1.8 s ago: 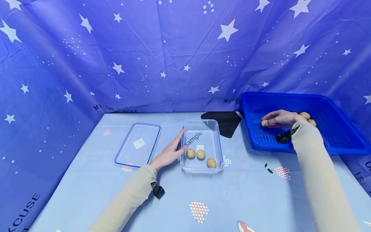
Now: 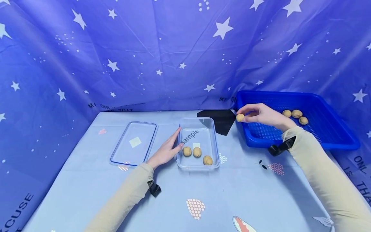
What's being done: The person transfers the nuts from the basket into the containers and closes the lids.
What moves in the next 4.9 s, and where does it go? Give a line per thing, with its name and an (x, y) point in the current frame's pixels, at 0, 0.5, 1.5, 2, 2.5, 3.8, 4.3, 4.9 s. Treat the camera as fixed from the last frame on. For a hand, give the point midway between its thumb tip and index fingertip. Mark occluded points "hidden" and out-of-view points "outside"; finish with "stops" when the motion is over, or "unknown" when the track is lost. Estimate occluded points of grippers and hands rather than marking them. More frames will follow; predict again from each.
small walnut: (240, 118) (231, 124) (212, 136) (206, 141) (208, 154) stops
right hand: (243, 117) (235, 124) (215, 137) (209, 141) (210, 141) (237, 125) (252, 117) (267, 110)

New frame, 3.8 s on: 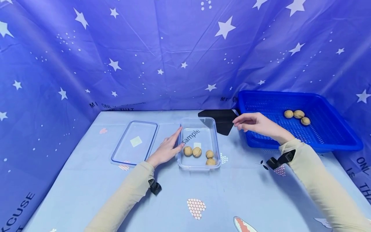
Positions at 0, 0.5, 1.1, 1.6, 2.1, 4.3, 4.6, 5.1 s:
round walnut: (289, 114) (289, 114) (289, 114) (289, 114) (289, 114) (288, 115) (279, 118) (275, 120)
right hand: (239, 125) (253, 117) (269, 110) (277, 106) (283, 102) (291, 113) (282, 118) (280, 120)

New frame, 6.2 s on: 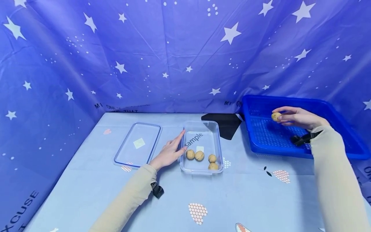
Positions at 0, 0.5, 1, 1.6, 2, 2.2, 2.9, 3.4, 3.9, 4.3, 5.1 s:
round walnut: (277, 117) (267, 118) (265, 121) (259, 123) (255, 125) (252, 127) (237, 134) (230, 137) (219, 143) (212, 145) (205, 151)
right hand: (280, 115) (270, 118) (268, 120) (261, 122) (257, 124) (253, 126) (239, 133) (232, 137) (221, 142) (214, 145) (222, 138)

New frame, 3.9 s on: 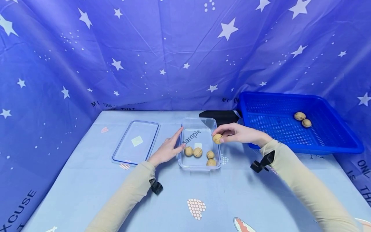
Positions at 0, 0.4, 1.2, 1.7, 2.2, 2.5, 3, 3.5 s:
round walnut: (217, 139) (210, 142) (203, 147) stops
right hand: (219, 139) (212, 142) (219, 134) (230, 129) (242, 123) (249, 119) (261, 115) (271, 113)

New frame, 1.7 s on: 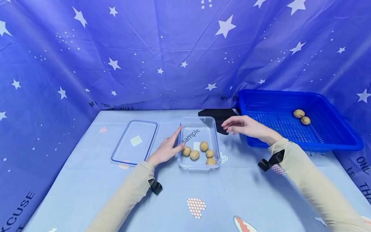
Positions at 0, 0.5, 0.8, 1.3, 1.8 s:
right hand: (229, 128) (241, 121) (247, 118) (260, 113) (270, 111)

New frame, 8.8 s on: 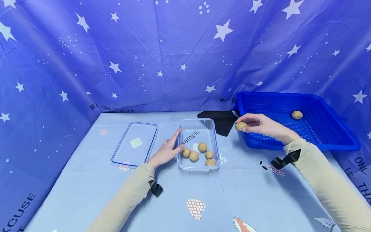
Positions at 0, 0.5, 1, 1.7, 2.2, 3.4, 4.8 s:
oval walnut: (241, 126) (226, 131) (208, 138) (200, 130) stops
right hand: (243, 126) (226, 132) (213, 136) (223, 133) (229, 128) (261, 112) (285, 105)

